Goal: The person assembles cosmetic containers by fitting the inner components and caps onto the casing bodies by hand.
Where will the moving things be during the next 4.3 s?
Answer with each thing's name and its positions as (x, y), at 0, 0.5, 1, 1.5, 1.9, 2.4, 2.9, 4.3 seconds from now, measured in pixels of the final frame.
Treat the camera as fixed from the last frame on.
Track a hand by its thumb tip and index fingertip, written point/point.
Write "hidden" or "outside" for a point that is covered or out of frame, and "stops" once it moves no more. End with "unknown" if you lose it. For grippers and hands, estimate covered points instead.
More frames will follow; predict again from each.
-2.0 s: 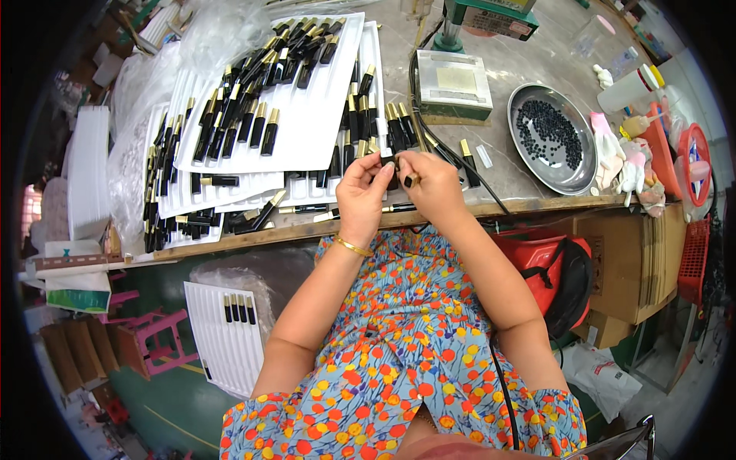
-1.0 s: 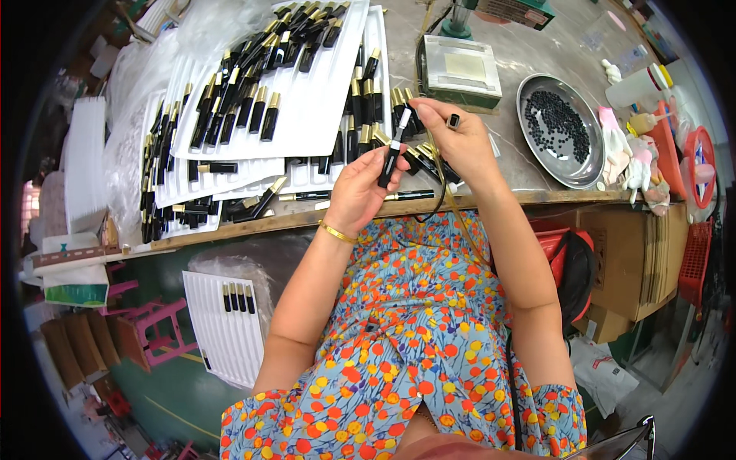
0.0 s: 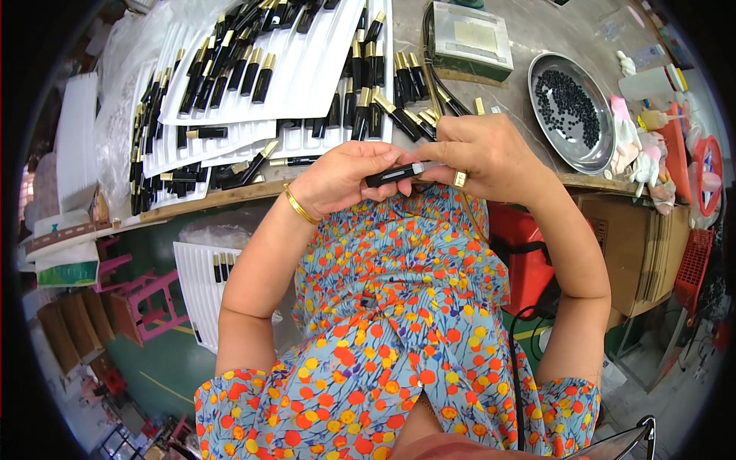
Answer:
black cosmetic casing: (389, 176) (403, 176) (361, 144) (353, 148) (353, 148) (358, 149) (374, 159) (395, 172)
white inner tube: (417, 168) (428, 175) (432, 143) (393, 150) (390, 151) (392, 156) (403, 177) (421, 210)
white applicator wand: (434, 164) (432, 167) (431, 169) (430, 171) (418, 177) (411, 178) (411, 217) (415, 260)
gold cap with black top: (460, 179) (459, 193) (486, 169) (468, 175) (459, 177) (443, 181) (469, 183) (464, 229)
left hand: (393, 151)/(412, 165) (406, 188)/(414, 168) (399, 161)/(394, 135) (385, 152)/(386, 135) (383, 152)/(385, 139) (386, 152)/(387, 142) (400, 172)/(398, 160) (424, 201)/(419, 194)
right hand: (435, 180)/(422, 155) (439, 185)/(450, 174) (451, 156)/(460, 143) (441, 173)/(433, 174) (430, 179)/(427, 187) (421, 181)/(416, 184) (440, 161)/(452, 150) (448, 202)/(448, 193)

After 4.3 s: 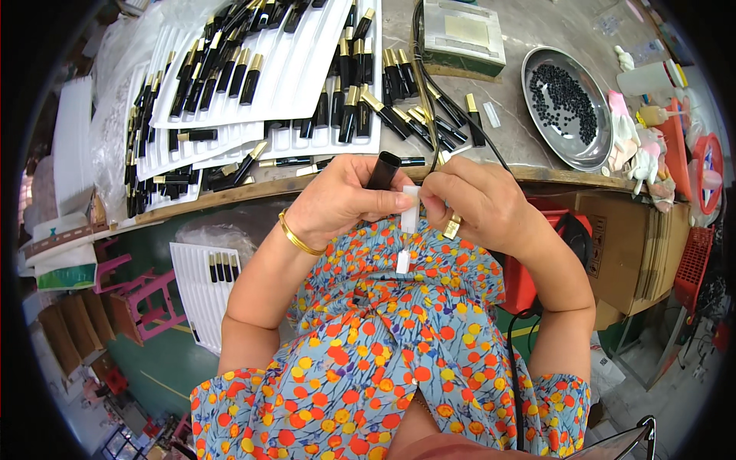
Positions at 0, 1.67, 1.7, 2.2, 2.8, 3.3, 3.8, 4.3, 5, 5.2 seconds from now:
black cosmetic casing: (383, 171) (381, 160) (383, 161) (390, 171) (343, 140) (345, 150) (337, 149) (349, 164) (346, 154) (343, 156)
white inner tube: (409, 209) (408, 198) (410, 199) (418, 207) (381, 139) (382, 155) (374, 152) (382, 169) (382, 160) (379, 160)
white applicator wand: (404, 259) (399, 259) (402, 260) (409, 268) (414, 178) (405, 184) (397, 186) (398, 192) hidden hidden
gold cap with black top: (452, 228) (447, 208) (449, 209) (459, 214) (461, 187) (451, 195) (440, 193) (444, 204) (442, 198) (440, 194)
left hand: (412, 200)/(408, 193) (404, 183)/(406, 182) (407, 183)/(408, 182) (411, 190)/(416, 192) (367, 137)/(379, 128) (376, 152)/(380, 142) (366, 152)/(370, 140) (378, 172)/(383, 156) (377, 160)/(383, 147) (375, 161)/(379, 149)
right hand: (437, 200)/(436, 192) (429, 189)/(431, 173) (430, 189)/(433, 174) (441, 193)/(449, 182) (428, 174)/(413, 195) (417, 185)/(406, 197) (405, 182)/(391, 192) (409, 193)/(395, 198) (409, 184)/(396, 191) (409, 180)/(398, 191)

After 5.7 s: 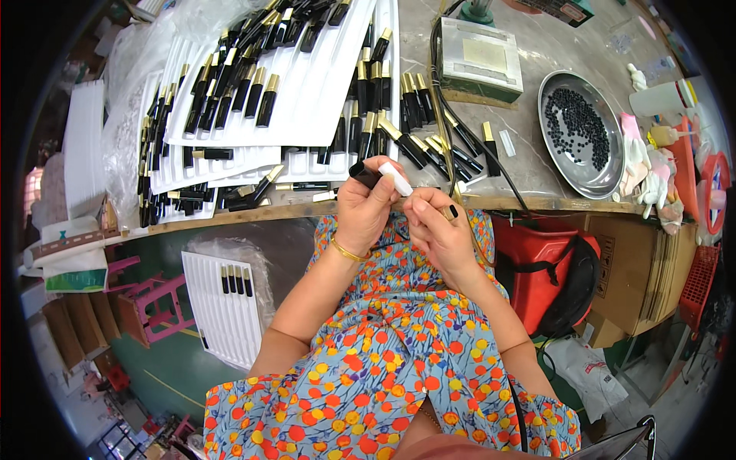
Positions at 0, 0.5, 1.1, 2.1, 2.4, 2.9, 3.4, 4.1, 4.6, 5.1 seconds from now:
black cosmetic casing: (365, 175) (362, 175) (361, 177) (378, 211) (387, 217) (391, 218) (402, 213) (375, 161) (399, 137) (422, 142)
white inner tube: (396, 179) (394, 178) (392, 180) (405, 191) (412, 199) (413, 200) (430, 197) (411, 167) (439, 144) (464, 144)
white applicator wand: hidden hidden hidden (421, 192) hidden hidden hidden (437, 203) (471, 167) (483, 190)
gold cap with black top: (450, 213) (445, 209) (444, 209) (468, 200) (472, 196) (474, 190) (491, 197) (529, 144) (537, 163) (537, 163)
left hand: (390, 177)/(395, 165) (386, 176)/(393, 164) (386, 179)/(393, 166) (402, 194)/(405, 181) (405, 198)/(411, 186) (394, 200)/(417, 185) (426, 197)/(434, 182) (397, 162)/(404, 156) (432, 140)/(433, 141) (456, 155)/(452, 142)
right hand: (418, 201)/(408, 206) (418, 199)/(403, 202) (415, 200)/(402, 204) (435, 193)/(429, 189) (431, 196)/(425, 196) (429, 203)/(429, 201) (442, 200)/(443, 198) (506, 134)/(524, 134) (471, 174)/(482, 164) (477, 162)/(476, 157)

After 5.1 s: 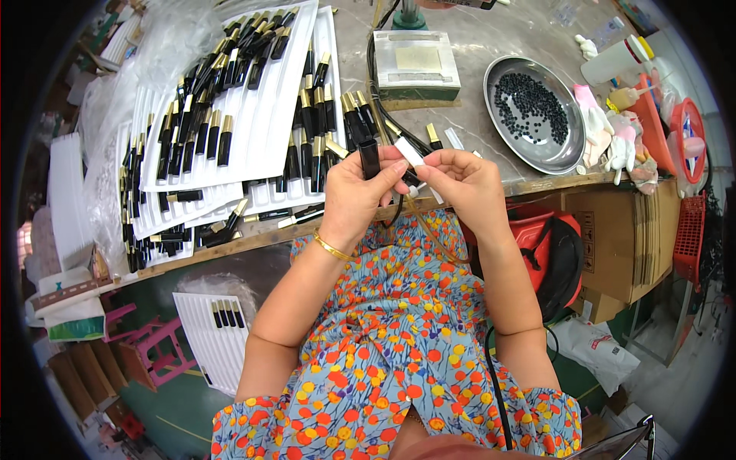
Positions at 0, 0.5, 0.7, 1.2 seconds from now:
white inner tube: (409, 153) (409, 153) (404, 155) (400, 165)
white applicator wand: (436, 194) (414, 186) (414, 184) hidden
right hand: (424, 168)/(425, 163) (423, 169)/(426, 164) (421, 172)/(425, 163) (416, 184)/(420, 177)

